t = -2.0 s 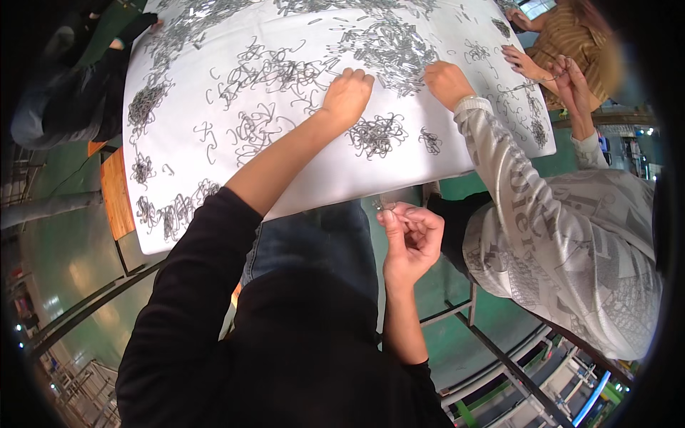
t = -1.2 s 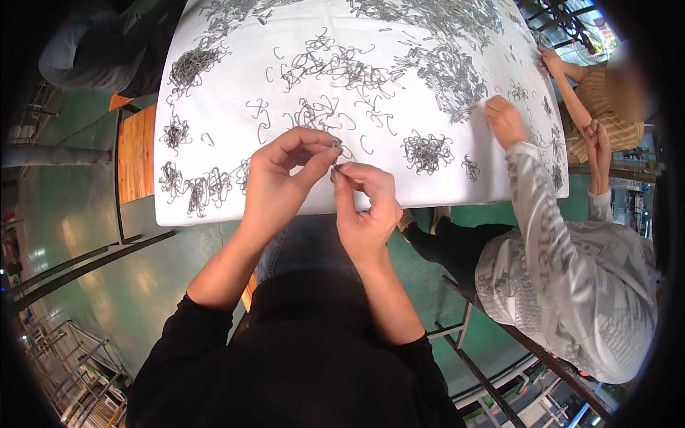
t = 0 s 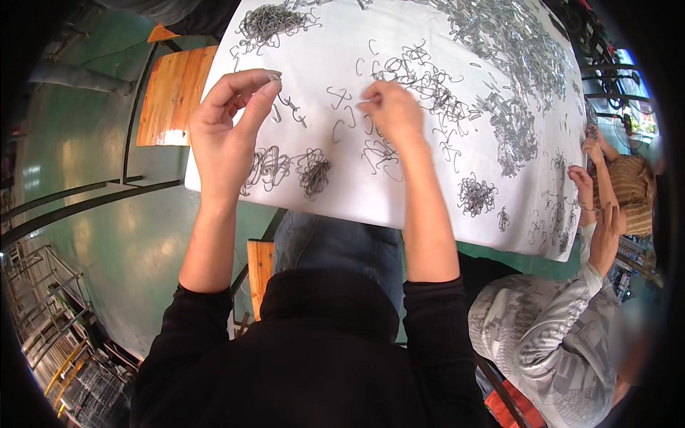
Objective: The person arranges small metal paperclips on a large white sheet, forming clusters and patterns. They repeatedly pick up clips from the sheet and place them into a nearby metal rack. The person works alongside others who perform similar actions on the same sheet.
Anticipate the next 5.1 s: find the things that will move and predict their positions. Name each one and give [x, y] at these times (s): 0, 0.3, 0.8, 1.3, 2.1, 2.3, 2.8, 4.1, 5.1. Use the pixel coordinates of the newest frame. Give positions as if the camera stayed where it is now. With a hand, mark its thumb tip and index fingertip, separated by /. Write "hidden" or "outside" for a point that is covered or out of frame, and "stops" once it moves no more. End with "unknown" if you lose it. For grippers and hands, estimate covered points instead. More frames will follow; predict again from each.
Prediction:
chain of linked metal clips: [287, 104] [295, 96] [314, 104] [328, 111] [387, 123] [418, 168] [434, 254] [424, 249] hidden
left hand: [276, 89]/[271, 78] [292, 91]/[287, 80] [315, 94]/[310, 83] [324, 103]/[323, 93] [383, 128]/[383, 119] [409, 172]/[414, 162] [427, 256]/[434, 251] [416, 252]/[423, 247] [414, 247]/[418, 240]
right hand: [359, 110]/[365, 100] [423, 116]/[422, 108] [411, 122]/[411, 117] [417, 104]/[414, 101] [491, 169]/[493, 171] [494, 188]/[499, 188] [450, 144]/[447, 141] [429, 123]/[428, 118] [402, 82]/[400, 82]

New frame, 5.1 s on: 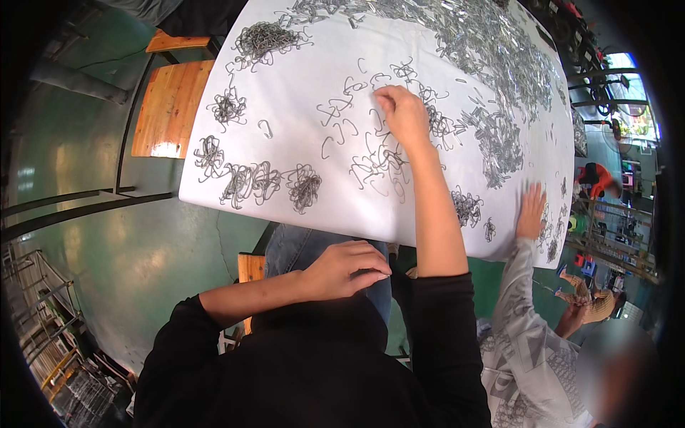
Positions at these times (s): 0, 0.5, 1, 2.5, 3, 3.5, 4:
chain of linked metal clips: hidden hidden hidden [428, 276] [450, 285] [439, 282] [422, 278]
left hand: [380, 279]/[385, 273] [377, 278]/[381, 272] [384, 273]/[389, 267] [417, 272]/[429, 263] [481, 182]/[480, 177] [467, 172]/[477, 170] [470, 163]/[475, 157]
right hand: [379, 98]/[377, 98] [383, 103]/[383, 104] [442, 165]/[444, 162] [438, 281]/[452, 276] [452, 294]/[466, 300] [442, 290]/[455, 295] [426, 282]/[440, 286]

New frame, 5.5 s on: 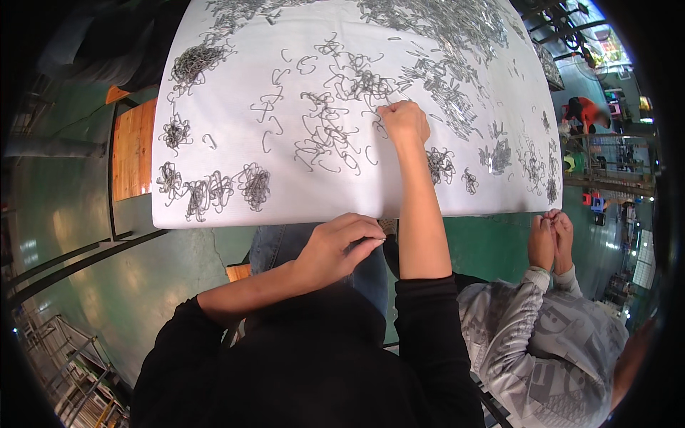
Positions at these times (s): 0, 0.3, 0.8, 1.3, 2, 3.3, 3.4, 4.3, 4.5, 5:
chain of linked metal clips: [383, 238] [382, 243] [394, 242] [411, 253] [398, 247] [395, 250] [394, 250] [388, 255] [388, 256] [388, 243]
left hand: [375, 244]/[379, 236] [374, 246]/[378, 240] [382, 246]/[389, 237] [402, 235]/[413, 222] [418, 112]/[423, 108] [388, 253]/[395, 246] [387, 253]/[394, 247] [377, 258]/[385, 252] [377, 255]/[385, 249] [380, 245]/[388, 229]
right hand: [383, 112]/[391, 115] [382, 108]/[388, 111] [414, 244]/[439, 228] [422, 260]/[443, 262] [406, 259]/[426, 260] [396, 246]/[408, 247] [399, 242]/[409, 242] [382, 124]/[386, 124] [380, 125]/[384, 122] [406, 247]/[427, 225]

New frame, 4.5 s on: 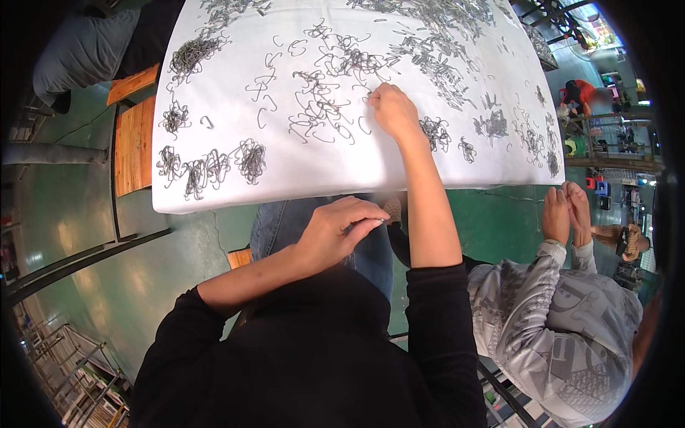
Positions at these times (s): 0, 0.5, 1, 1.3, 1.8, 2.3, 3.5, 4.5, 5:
chain of linked metal clips: [386, 221] [385, 207] [402, 209] [402, 209] [403, 214] [387, 208] hidden hidden hidden
left hand: [375, 222]/[383, 214] [377, 210]/[384, 191] [391, 215]/[399, 193] [416, 120]/[418, 113] [426, 88]/[426, 85] [417, 161]/[416, 156] [372, 217]/[374, 208] [364, 223]/[365, 217] [357, 221]/[355, 214]
right hand: [373, 101]/[376, 99] [403, 207]/[424, 186] [412, 213]/[432, 207] [411, 225]/[434, 224] [408, 226]/[425, 224] [401, 219]/[419, 218] [396, 159]/[400, 156] [426, 114]/[430, 112] [271, 66]/[281, 64]

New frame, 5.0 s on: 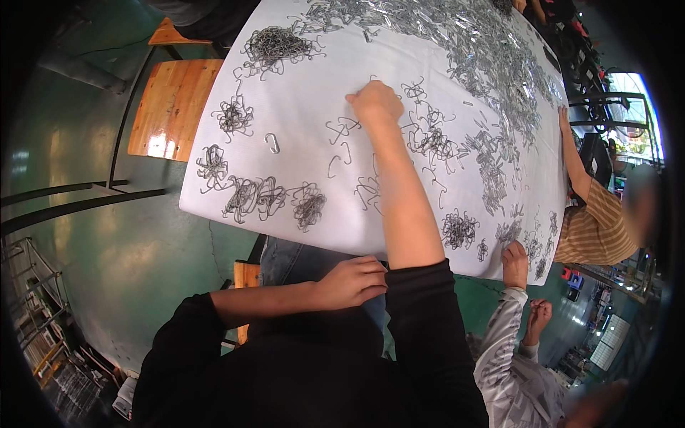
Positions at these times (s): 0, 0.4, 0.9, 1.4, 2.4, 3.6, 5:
chain of linked metal clips: hidden hidden [402, 291] [418, 298] [416, 289] [411, 295] hidden
left hand: [383, 291]/[384, 285] [386, 290]/[388, 284] [392, 289]/[400, 284] [421, 269]/[436, 255] [469, 173]/[475, 168] [430, 287]/[432, 284] [392, 296]/[398, 290]
right hand: [352, 100]/[361, 100] [394, 149]/[394, 151] [414, 298]/[434, 287] [421, 309]/[438, 316] [414, 296]/[428, 301] [416, 301]/[430, 305] [404, 151]/[410, 137]

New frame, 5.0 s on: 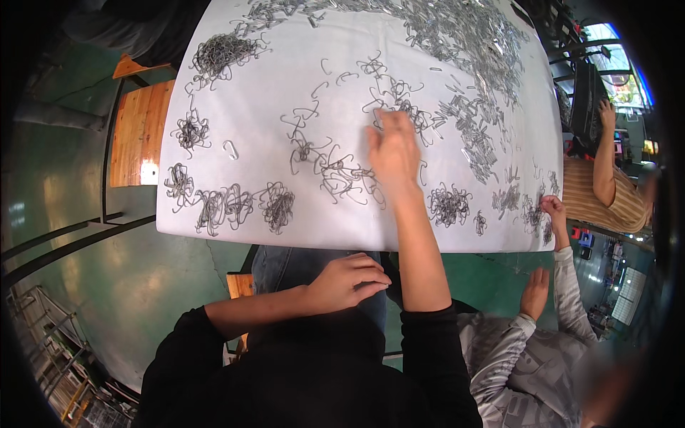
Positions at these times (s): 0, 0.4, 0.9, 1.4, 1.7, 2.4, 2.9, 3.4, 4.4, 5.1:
chain of linked metal clips: hidden hidden hidden [396, 276] [404, 280] [419, 284] [419, 274] [427, 282] [392, 284] [397, 281]
curved wire clip: hidden hidden [378, 120] [423, 238] [414, 278] hidden hidden hidden hidden hidden
left hand: [381, 289]/[386, 282] [380, 289]/[386, 284] [383, 290]/[388, 283] [388, 276]/[396, 273] [395, 278]/[407, 267] [461, 151]/[462, 148] [468, 147]/[469, 145] [434, 270]/[439, 265] [386, 287]/[390, 280] [389, 282]/[395, 276]
right hand: [371, 132]/[375, 116] [384, 109]/[386, 107] [378, 115]/[376, 124] [423, 248]/[436, 234] [417, 285]/[432, 279] [418, 297]/[432, 303] [414, 287]/[423, 290] [424, 287]/[438, 292] [411, 123]/[413, 123] [433, 188]/[446, 175]

